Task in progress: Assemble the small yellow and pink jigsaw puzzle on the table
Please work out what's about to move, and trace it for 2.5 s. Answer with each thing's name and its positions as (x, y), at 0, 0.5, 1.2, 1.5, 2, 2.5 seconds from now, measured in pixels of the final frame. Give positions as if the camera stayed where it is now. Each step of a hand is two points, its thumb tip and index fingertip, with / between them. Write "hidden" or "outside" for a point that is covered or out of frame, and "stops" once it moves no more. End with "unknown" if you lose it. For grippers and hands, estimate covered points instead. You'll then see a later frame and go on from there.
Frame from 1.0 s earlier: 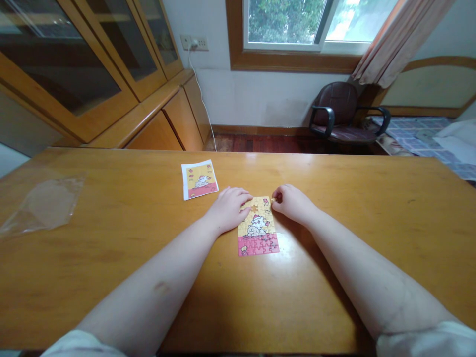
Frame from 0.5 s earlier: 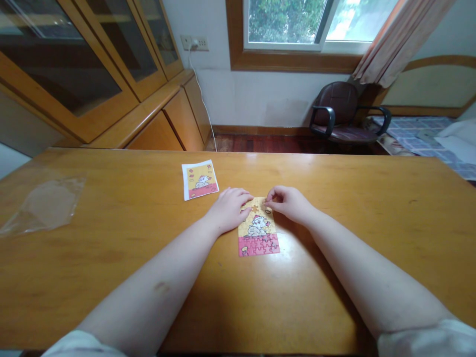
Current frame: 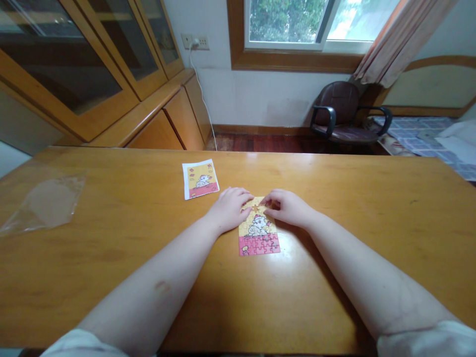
left hand: (252, 208)/(255, 200) (244, 202)/(252, 202) (245, 203)/(253, 208) (246, 205)/(253, 212) (251, 207)/(256, 205) (254, 212)/(256, 207)
right hand: (266, 212)/(262, 206) (264, 212)/(262, 214) (261, 213)/(257, 214) (261, 215)/(257, 214) (261, 211)/(262, 214) (263, 211)/(265, 207)

